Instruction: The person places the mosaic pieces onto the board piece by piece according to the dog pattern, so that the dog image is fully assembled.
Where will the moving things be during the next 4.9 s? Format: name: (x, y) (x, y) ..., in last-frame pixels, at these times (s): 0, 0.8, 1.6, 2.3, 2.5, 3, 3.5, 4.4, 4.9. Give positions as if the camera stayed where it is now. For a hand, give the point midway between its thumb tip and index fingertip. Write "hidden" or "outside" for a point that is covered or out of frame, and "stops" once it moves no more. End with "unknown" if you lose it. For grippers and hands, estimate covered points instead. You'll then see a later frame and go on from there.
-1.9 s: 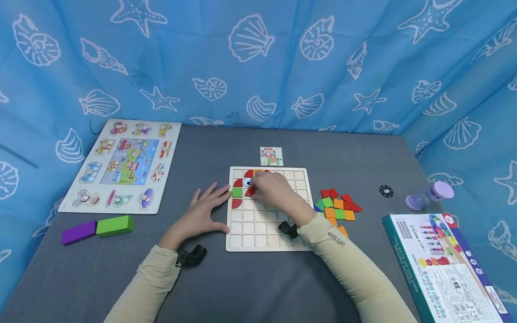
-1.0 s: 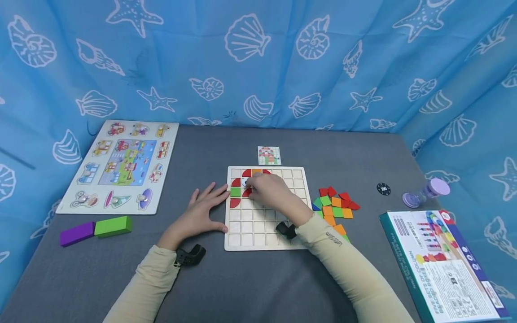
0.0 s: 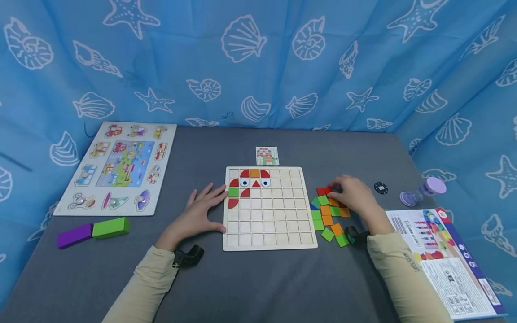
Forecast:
red quarter-circle tile: (330, 189) (313, 184) (245, 202) stops
red quarter-circle tile: (341, 195) (341, 195) (341, 195) (342, 195) (342, 195) (342, 194) (330, 188) (270, 188) (266, 190)
right hand: (333, 191) (316, 187) (250, 204) (311, 185) (341, 190) (346, 196) (333, 188) (273, 190) (268, 192)

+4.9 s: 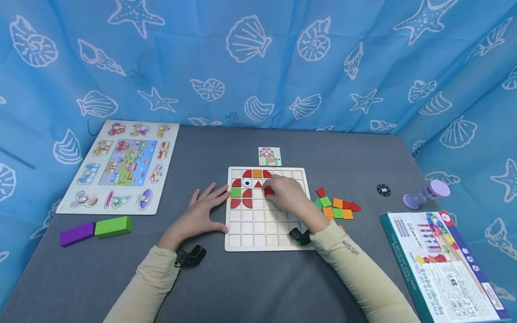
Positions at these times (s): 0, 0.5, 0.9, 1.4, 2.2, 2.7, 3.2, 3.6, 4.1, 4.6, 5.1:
red quarter-circle tile: (321, 192) (320, 192) (320, 192) (316, 188) (271, 203) stops
orange square tile: (338, 203) (338, 203) (338, 203) (338, 203) (338, 203) (338, 203) (338, 203) (339, 202) (304, 195) (262, 202) (259, 204)
right hand: (270, 193) (307, 185) (323, 192) (316, 191) (272, 205) (279, 200) (338, 198) (342, 204) (307, 198) (265, 203) (264, 204)

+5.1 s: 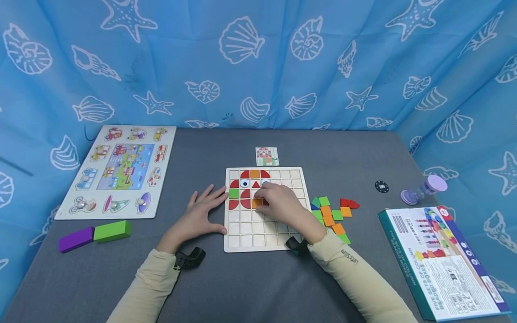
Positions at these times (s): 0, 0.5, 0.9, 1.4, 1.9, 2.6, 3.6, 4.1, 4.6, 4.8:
green square tile: (324, 201) (324, 201) (324, 201) (314, 196) (262, 212) (257, 215) stops
green square tile: (337, 214) (337, 214) (337, 214) (337, 214) (337, 214) (337, 214) (336, 213) (290, 214) (260, 227) (258, 227)
right hand: (261, 204) (319, 195) (330, 200) (320, 198) (270, 212) (273, 211) (342, 215) (294, 216) (264, 228) (262, 228)

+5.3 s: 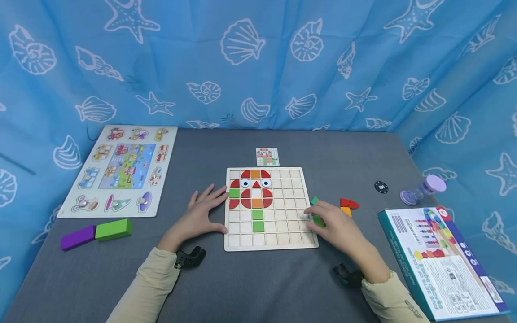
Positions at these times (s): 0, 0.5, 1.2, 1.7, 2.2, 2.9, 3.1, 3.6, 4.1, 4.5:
green square tile: (329, 233) (328, 233) (306, 228) (261, 238) stops
orange square tile: (325, 210) (325, 210) (325, 210) (325, 210) (325, 210) (325, 210) (325, 209) (325, 209) (326, 204) (282, 212)
right hand: (309, 222) (334, 236) (306, 230) (264, 240) (261, 240) (327, 210) (329, 210) (330, 208) (327, 206) (286, 213)

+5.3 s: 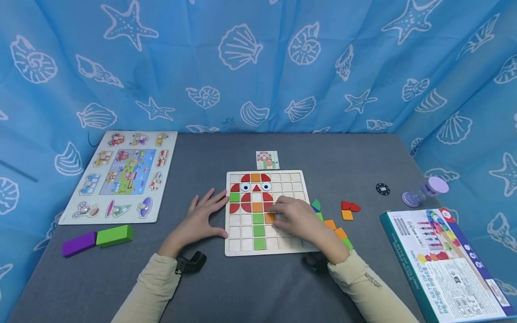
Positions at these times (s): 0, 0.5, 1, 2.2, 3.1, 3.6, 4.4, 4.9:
orange square tile: (330, 223) (330, 223) (330, 224) (272, 229) stops
orange square tile: (347, 214) (347, 214) (347, 214) (347, 214) (346, 214) (348, 216) (290, 216) (281, 217)
right hand: (276, 218) (327, 224) (332, 226) (273, 231) (344, 214) (350, 217) (292, 217) (282, 218)

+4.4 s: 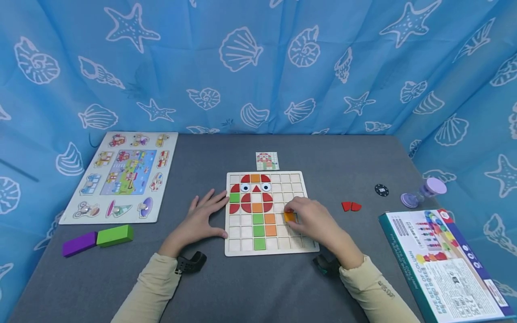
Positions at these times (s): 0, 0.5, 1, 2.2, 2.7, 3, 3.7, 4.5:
orange square tile: (340, 235) (340, 235) hidden (294, 227) (282, 230) stops
right hand: (292, 218) (282, 218) (329, 224) (296, 228) (282, 232) (283, 232) (329, 205) (349, 205)

